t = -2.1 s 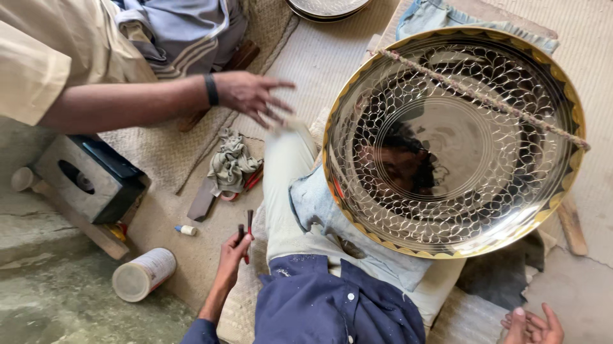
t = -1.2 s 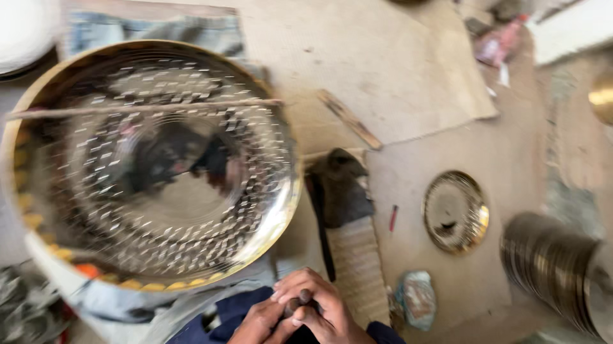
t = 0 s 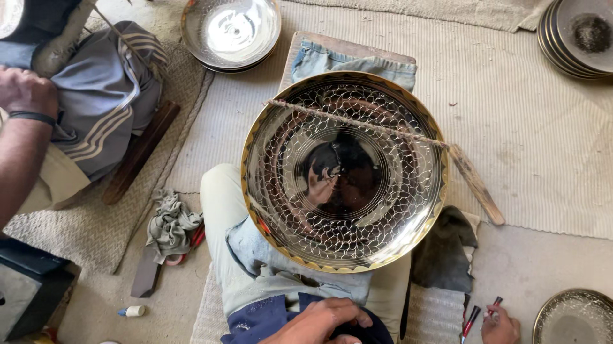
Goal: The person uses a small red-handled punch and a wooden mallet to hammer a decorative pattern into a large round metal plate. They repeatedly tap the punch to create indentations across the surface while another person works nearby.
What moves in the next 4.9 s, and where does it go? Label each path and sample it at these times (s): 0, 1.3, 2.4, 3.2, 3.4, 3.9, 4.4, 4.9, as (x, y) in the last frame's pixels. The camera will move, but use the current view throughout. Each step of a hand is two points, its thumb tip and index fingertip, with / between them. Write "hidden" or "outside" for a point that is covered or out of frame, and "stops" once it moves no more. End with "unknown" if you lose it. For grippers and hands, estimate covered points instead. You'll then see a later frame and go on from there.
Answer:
red-handled metal punch: (493, 308) (307, 200) (329, 225) (327, 223) (327, 224) (328, 222) (332, 226) (335, 225)
dark wooden mallet stick: (405, 308) (401, 311) (421, 267) (404, 243) (398, 247) (392, 252) (398, 255) (417, 247)
left hand: outside/(365, 323) (310, 219)/(310, 201) (321, 243)/(337, 213) (320, 241)/(336, 213) (320, 241)/(337, 213) (324, 239)/(342, 214) (325, 245)/(343, 214) (327, 245)/(346, 216)
right hand: (484, 297)/(490, 292) (396, 303)/(407, 277) (414, 327)/(421, 282) (395, 291)/(415, 239) (398, 290)/(414, 241) (395, 305)/(414, 257) (399, 314)/(419, 267) (399, 293)/(422, 249)

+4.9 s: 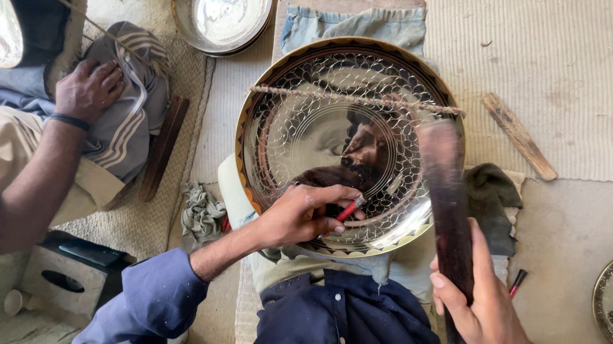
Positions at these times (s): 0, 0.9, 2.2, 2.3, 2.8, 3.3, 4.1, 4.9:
red-handled metal punch: (349, 210) (351, 212) (349, 214) (349, 217) (323, 186) (329, 194) stops
dark wooden mallet stick: (450, 225) (430, 230) (453, 229) (407, 240) (479, 248) (488, 222) (390, 218) (416, 203)
left hand: (342, 233)/(361, 198) (341, 233)/(363, 199) (342, 236)/(365, 204) (341, 235)/(366, 204) (325, 207)/(333, 173) (324, 214)/(335, 179) (328, 216)/(339, 179) (329, 212)/(338, 181)
right hand: (434, 275)/(459, 223) (419, 279)/(448, 220) (433, 279)/(458, 232) (424, 291)/(436, 242) (434, 280)/(458, 251) (456, 276)/(478, 228) (414, 277)/(417, 214) (425, 259)/(445, 201)

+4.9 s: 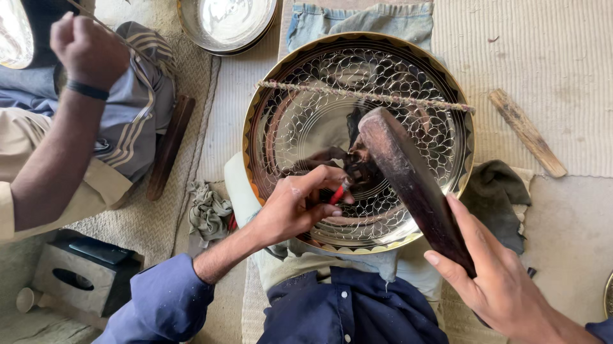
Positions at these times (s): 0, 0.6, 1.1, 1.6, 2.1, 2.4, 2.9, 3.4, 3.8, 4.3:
red-handled metal punch: (338, 193) (339, 193) (342, 193) (341, 196) (343, 196) (345, 194) (347, 195) (348, 198) (347, 200) (341, 177)
dark wooden mallet stick: (423, 199) (401, 199) (401, 191) (389, 206) (409, 203) (446, 199) (458, 196) (434, 195) (453, 203) (507, 252)
left hand: (336, 209)/(345, 178) (338, 210)/(347, 176) (338, 212)/(347, 179) (338, 212)/(351, 179) (337, 211)/(352, 179) (338, 213)/(352, 182) (341, 213)/(355, 183) (339, 215)/(356, 187) (341, 217)/(355, 189) (342, 199)/(349, 160)
right hand: (434, 256)/(453, 197) (418, 266)/(425, 200) (424, 261)/(434, 203) (417, 264)/(421, 202) (430, 258)/(448, 197) (435, 249)/(459, 191) (439, 247)/(459, 190) (436, 250)/(453, 199) (438, 249)/(460, 195) (434, 259)/(472, 237)

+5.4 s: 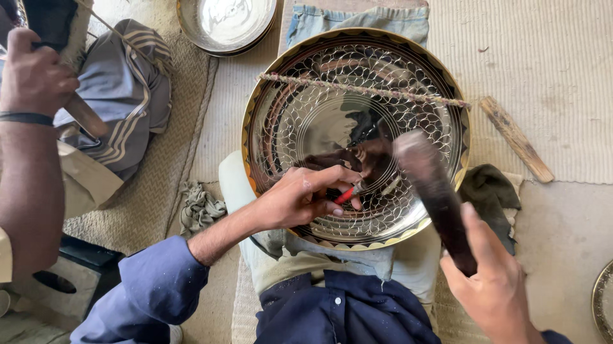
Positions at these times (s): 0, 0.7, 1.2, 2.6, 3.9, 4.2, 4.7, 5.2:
dark wooden mallet stick: (441, 205) (529, 213) (459, 209) (432, 216) (448, 204) (426, 219) (435, 214) (438, 209)
right hand: (446, 254)/(473, 201) (463, 249)/(538, 211) (444, 252)/(484, 200) (456, 247)/(448, 207) (453, 241)/(478, 191) (446, 250)/(453, 203) (441, 251)/(466, 196) (446, 245)/(467, 199)

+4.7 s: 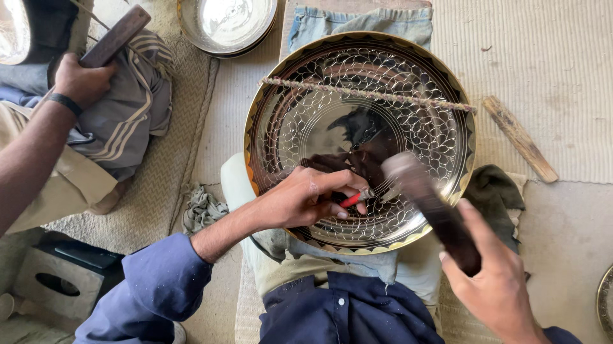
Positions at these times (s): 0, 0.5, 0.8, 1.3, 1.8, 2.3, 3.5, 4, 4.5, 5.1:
dark wooden mallet stick: (438, 216) (440, 211) (431, 213) (476, 225) (545, 272) (452, 203) (458, 189) (428, 210) (437, 200) (428, 205)
right hand: (444, 253)/(468, 199) (448, 247)/(470, 201) (460, 249)/(453, 206) (422, 247)/(451, 233) (489, 253)/(606, 251) (447, 245)/(477, 196) (455, 235)/(474, 182) (450, 235)/(463, 185) (450, 239)/(470, 182) (452, 234)/(466, 184)

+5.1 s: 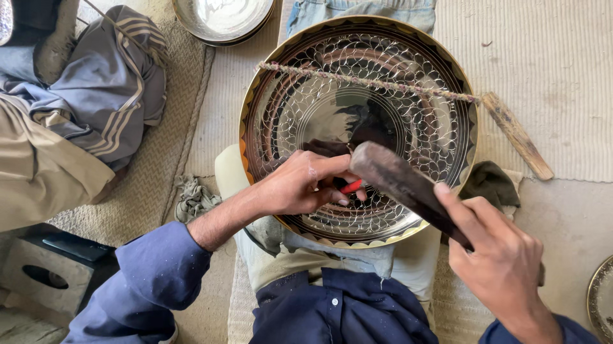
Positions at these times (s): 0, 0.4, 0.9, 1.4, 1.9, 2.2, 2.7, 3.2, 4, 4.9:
red-handled metal punch: (352, 186) (356, 182) (355, 182) (355, 184) (346, 157) (358, 180) (357, 185) (358, 185) (356, 185) (355, 172)
dark wooden mallet stick: (426, 201) (431, 191) (421, 197) (442, 189) (434, 201) (462, 205) (427, 211) (441, 194) (432, 202) (456, 214)
left hand: (346, 201)/(365, 175) (343, 197)/(367, 173) (345, 196)/(364, 172) (344, 198)/(365, 172) (346, 180)/(357, 152) (349, 193)/(371, 169) (343, 192)/(371, 179) (341, 190)/(374, 176) (340, 190)/(373, 178) (349, 191)/(367, 167)
right hand: (449, 230)/(466, 179) (454, 230)/(459, 177) (447, 232)/(459, 179) (448, 230)/(474, 172) (434, 239)/(462, 194) (447, 236)/(495, 208) (453, 242)/(488, 217) (442, 232)/(471, 187) (453, 225)/(473, 180) (439, 245)/(476, 212)

